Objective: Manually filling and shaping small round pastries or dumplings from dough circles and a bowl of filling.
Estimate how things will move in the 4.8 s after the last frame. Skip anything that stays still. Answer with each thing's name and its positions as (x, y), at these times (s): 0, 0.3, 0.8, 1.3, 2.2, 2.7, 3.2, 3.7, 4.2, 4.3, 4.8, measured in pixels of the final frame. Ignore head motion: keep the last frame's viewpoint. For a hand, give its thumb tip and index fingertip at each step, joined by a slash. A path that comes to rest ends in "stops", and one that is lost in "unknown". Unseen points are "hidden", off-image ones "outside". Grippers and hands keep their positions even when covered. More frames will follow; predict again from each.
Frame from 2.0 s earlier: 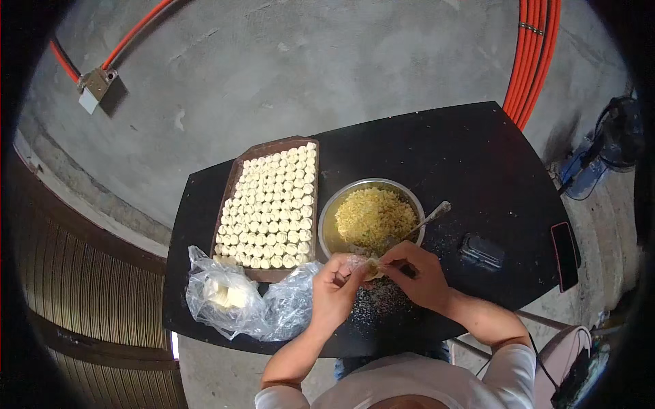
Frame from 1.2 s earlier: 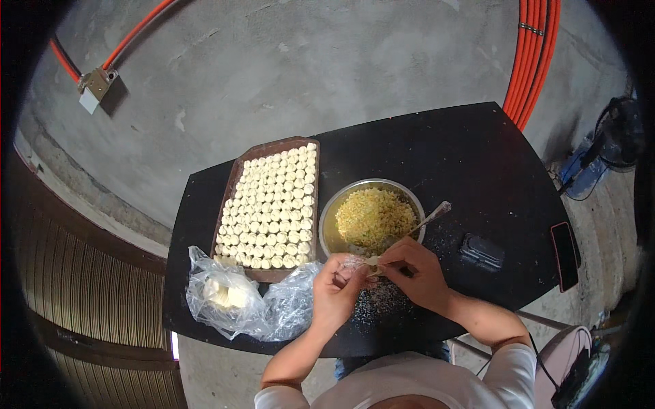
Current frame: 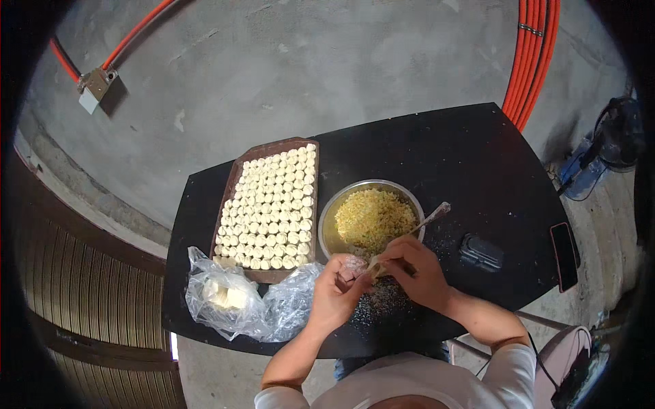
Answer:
small pleated dumpling: (376, 268) (375, 264) (374, 265) (371, 269) (373, 266) (372, 263) (370, 257) stops
left hand: (368, 272)/(362, 263) (371, 271)/(366, 267) (365, 268)/(362, 261) (365, 268)/(363, 264) (364, 270)/(365, 264) (366, 270)/(367, 262) (363, 265)/(363, 258) (357, 263)/(359, 257) (357, 266)/(356, 254) (361, 268)/(359, 254) (362, 270)/(363, 249)

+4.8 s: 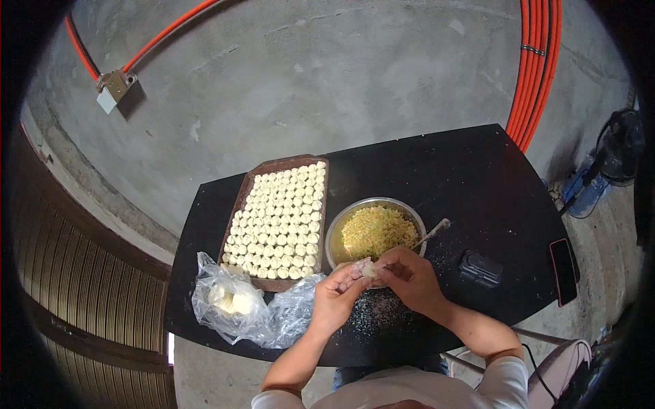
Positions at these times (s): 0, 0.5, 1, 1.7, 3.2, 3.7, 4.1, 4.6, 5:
small pleated dumpling: (369, 270) (368, 270) (369, 271) (371, 279) stops
left hand: (365, 282)/(367, 262) (367, 282)/(366, 265) (364, 281)/(364, 263) (357, 279)/(369, 268) (362, 283)/(378, 281) (358, 280)/(375, 291) (356, 283)/(375, 287) (366, 288)/(378, 270) (362, 287)/(379, 270)
right hand: (380, 275)/(382, 268) (378, 275)/(382, 267) (383, 272)/(382, 266) (382, 281)/(376, 270) (384, 283)/(380, 280) (384, 290)/(379, 288) stops

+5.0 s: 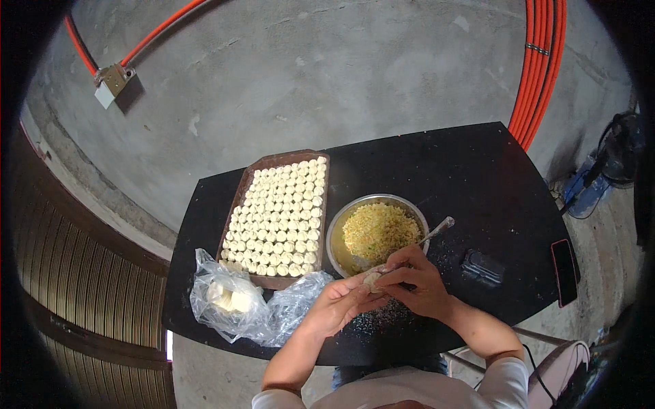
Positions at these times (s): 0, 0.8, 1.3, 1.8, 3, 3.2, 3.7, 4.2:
small pleated dumpling: (372, 281) (376, 284) (377, 290) (376, 296) (378, 294) stops
left hand: (364, 285)/(380, 268) (375, 294)/(385, 279) (376, 294)/(386, 283) (371, 298)/(383, 285) (375, 301)/(385, 285) stops
right hand: (386, 287)/(382, 284) (377, 294)/(378, 274) (375, 302)/(369, 282) (379, 310)/(367, 287) (378, 306)/(368, 288) (377, 301)/(374, 283) (380, 297)/(382, 280) (378, 302)/(378, 276)

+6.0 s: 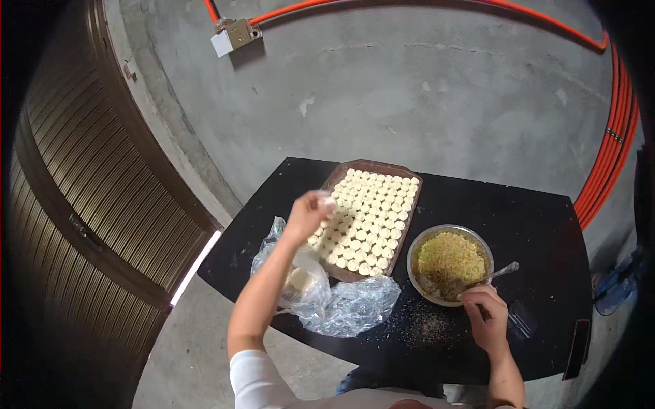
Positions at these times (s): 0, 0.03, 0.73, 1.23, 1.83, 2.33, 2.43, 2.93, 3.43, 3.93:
left hand: (332, 209)/(330, 207) (324, 196)/(321, 195) (326, 192)/(326, 190) (317, 199)/(323, 194) (320, 267)/(307, 268) (300, 291)/(302, 280) (301, 291)/(303, 281) (294, 288)/(296, 284) (298, 288)/(300, 279) (295, 288)/(293, 279)
right hand: (466, 302)/(464, 299) (468, 300)/(466, 298) (477, 291)/(474, 289) (473, 299)/(472, 295) (467, 291)/(471, 293) (447, 324)/(448, 322) (445, 324)/(446, 322) (447, 323)/(447, 321) (434, 336)/(435, 334) (365, 331)/(355, 327)

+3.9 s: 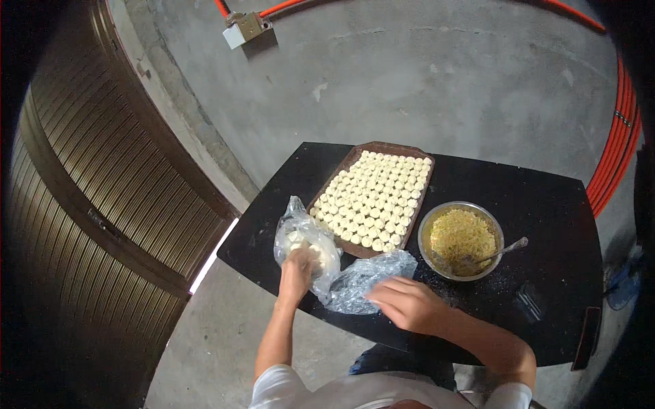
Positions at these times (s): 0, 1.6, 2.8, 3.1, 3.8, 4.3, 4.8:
round dough wrapper: hidden (323, 257) (368, 287) (384, 277) stops
round dough wrapper: hidden hidden (324, 254) (324, 254) (327, 253) (328, 268) (359, 270)
left hand: (314, 264)/(312, 255) (321, 273)/(310, 257) (352, 283)/(355, 284) (317, 267)/(315, 262) (321, 262)/(322, 257) (310, 264)/(314, 263) (347, 278)/(351, 274)
right hand: (381, 303)/(371, 298) (330, 252)/(332, 252) (376, 290)/(377, 286) (386, 277)/(384, 276) (389, 273)/(389, 261) (351, 284)/(350, 269) (366, 283)/(367, 276)

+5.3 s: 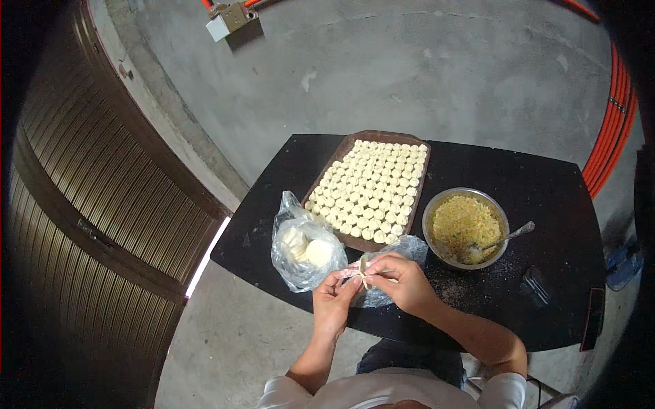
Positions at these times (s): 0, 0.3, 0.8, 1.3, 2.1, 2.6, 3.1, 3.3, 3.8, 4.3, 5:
round dough wrapper: (363, 272) (364, 269) (366, 272) (369, 278) (373, 275) (455, 259) (453, 250) (455, 260) (442, 217) (428, 213) (413, 219)
metal spoon: (499, 241) (499, 241) (499, 241) (499, 241) (499, 241) (499, 241) (499, 241) (499, 241) (503, 235) (492, 245) (461, 221)
left hand: (356, 279)/(354, 270) (360, 283)/(357, 269) (362, 280)/(360, 268) (360, 278)/(359, 269) (363, 269)/(358, 258) (453, 251)/(454, 245) (449, 245)/(452, 244) (452, 265)/(457, 254) (437, 211)/(445, 210) (418, 206)/(426, 204) (401, 215)/(408, 209)
right hand: (372, 278)/(369, 275) (372, 277)/(371, 273) (373, 279)/(373, 277) (374, 277)/(377, 272) (404, 266)/(406, 253) (467, 257)/(465, 255) (465, 256)/(467, 249) (464, 256)/(465, 254) (538, 199)/(524, 210) (519, 233)/(519, 226) (474, 239)/(471, 229)

